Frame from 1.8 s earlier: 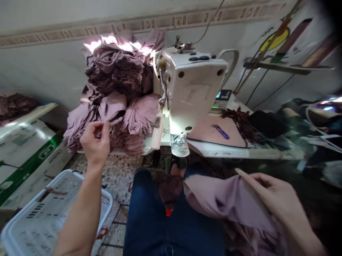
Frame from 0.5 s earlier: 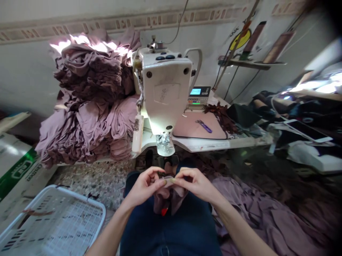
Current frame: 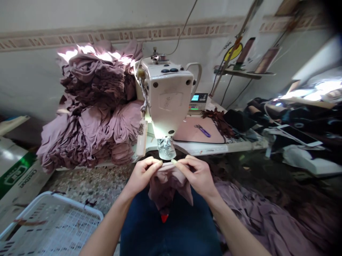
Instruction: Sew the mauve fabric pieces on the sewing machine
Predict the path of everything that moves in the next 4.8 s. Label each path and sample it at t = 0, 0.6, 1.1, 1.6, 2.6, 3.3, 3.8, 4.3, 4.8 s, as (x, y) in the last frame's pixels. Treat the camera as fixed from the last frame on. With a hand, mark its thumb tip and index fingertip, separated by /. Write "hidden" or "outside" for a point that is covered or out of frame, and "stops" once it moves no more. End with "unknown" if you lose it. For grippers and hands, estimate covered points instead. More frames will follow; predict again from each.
mauve fabric piece: (169, 182) (172, 168) (171, 167) (160, 166) (173, 196) (173, 177) (173, 166) (170, 170) (174, 172)
left hand: (161, 163)/(162, 171) (163, 146)/(156, 147) (160, 146)/(153, 148) (152, 152)/(151, 154) (166, 182)/(166, 178) (162, 158)/(161, 163) (162, 146)/(155, 146) (129, 162)/(129, 160) (50, 160)/(40, 164)
right hand: (176, 163)/(175, 169) (178, 146)/(177, 152) (179, 147)/(179, 152) (165, 167)/(162, 174) (176, 178)/(179, 185) (177, 155)/(178, 161) (180, 144)/(179, 151) (187, 167)/(191, 179) (190, 172)/(192, 182)

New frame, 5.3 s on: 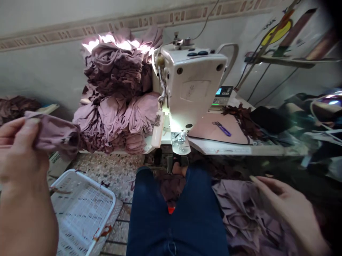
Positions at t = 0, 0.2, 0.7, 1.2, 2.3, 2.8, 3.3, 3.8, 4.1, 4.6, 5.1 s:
mauve fabric piece: (223, 189) (242, 200) hidden hidden hidden hidden hidden hidden hidden hidden hidden
mauve fabric piece: (102, 156) (118, 175) (174, 187) (184, 194) (178, 170) (182, 158) (177, 163) (171, 159) (180, 190) (182, 196) (182, 176)

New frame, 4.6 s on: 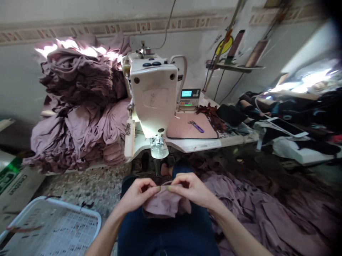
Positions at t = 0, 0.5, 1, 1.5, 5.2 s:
mauve fabric piece: (166, 201) (165, 180) (164, 171) (165, 161) (210, 192)
bundle of mauve fabric pieces: (71, 68) (71, 68) (71, 68) (71, 68) (57, 108)
left hand: (160, 188)/(157, 194) (151, 167)/(156, 172) (153, 153)/(149, 158) (155, 142)/(149, 145) (40, 98)/(31, 97)
right hand: (169, 187)/(171, 192) (170, 163)/(172, 170) (172, 150)/(172, 154) (175, 145)/(175, 148) (164, 194)/(170, 199)

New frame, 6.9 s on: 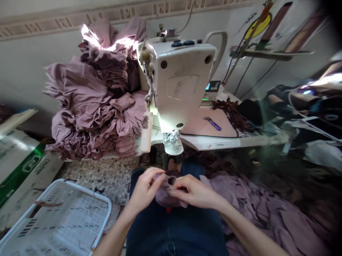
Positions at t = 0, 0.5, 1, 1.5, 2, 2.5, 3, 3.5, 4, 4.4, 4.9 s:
mauve fabric piece: (170, 193) (180, 195) (174, 179) (174, 171) (177, 158) (169, 161) (167, 161) (182, 207) (181, 185) (178, 179) (180, 171)
left hand: (164, 178)/(164, 178) (182, 196)/(175, 197) (168, 166)/(172, 169) (166, 151)/(165, 158) (169, 139)/(162, 141) (156, 144)/(150, 148) (157, 151)/(158, 154) (182, 200)/(176, 200) (168, 169)/(171, 168) (165, 167)/(169, 164) (168, 155)/(168, 161)
right hand: (172, 193)/(179, 204) (182, 195)/(185, 198) (184, 166)/(184, 174) (184, 151)/(185, 158) (188, 139)/(188, 146) (197, 150)/(194, 154) (175, 162)/(176, 170) (178, 200)/(181, 201) (183, 169)/(184, 178) (182, 165)/(182, 174) (186, 153)/(186, 159)

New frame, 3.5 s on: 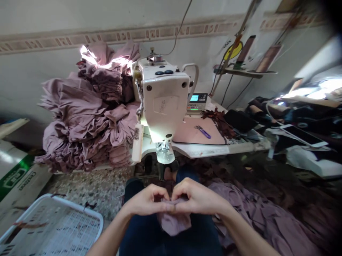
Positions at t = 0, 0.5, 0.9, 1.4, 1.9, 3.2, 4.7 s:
mauve fabric piece: (174, 217) (173, 193) (169, 187) (171, 179) (171, 172) (175, 176) hidden
mauve fabric piece: hidden hidden hidden hidden hidden (75, 115) (173, 194)
left hand: (173, 209)/(168, 210) (160, 178)/(164, 176) (157, 176)/(162, 172) (160, 164)/(160, 170) (160, 152)/(153, 154) (62, 127)/(59, 126) (161, 183)/(161, 178)
right hand: (170, 209)/(173, 211) (174, 177)/(176, 186) (173, 173)/(174, 182) (176, 161)/(176, 167) (178, 152)/(177, 157) (192, 179)/(194, 186) (173, 181)/(176, 189)

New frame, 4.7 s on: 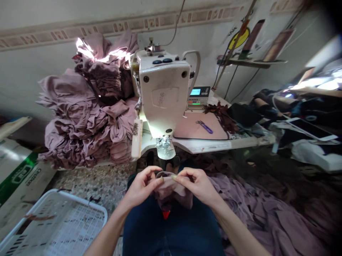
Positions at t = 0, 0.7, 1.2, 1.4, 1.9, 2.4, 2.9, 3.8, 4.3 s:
mauve fabric piece: (174, 190) (169, 176) (172, 165) (172, 164) (157, 162) (172, 187) (176, 210) (172, 180) (175, 165)
left hand: (162, 178)/(162, 173) (158, 157)/(158, 164) (162, 143)/(155, 146) (163, 142)/(155, 145) (146, 152)/(143, 153) (159, 177)/(157, 183) (174, 198)/(170, 203) (160, 158)/(159, 166) (162, 144)/(154, 146)
right hand: (174, 176)/(177, 184) (177, 154)/(179, 161) (179, 143)/(179, 149) (180, 143)/(180, 149) (177, 162)/(170, 167) (179, 173)/(182, 181) (178, 198)/(180, 204) (180, 155)/(182, 162) (183, 143)/(183, 145)

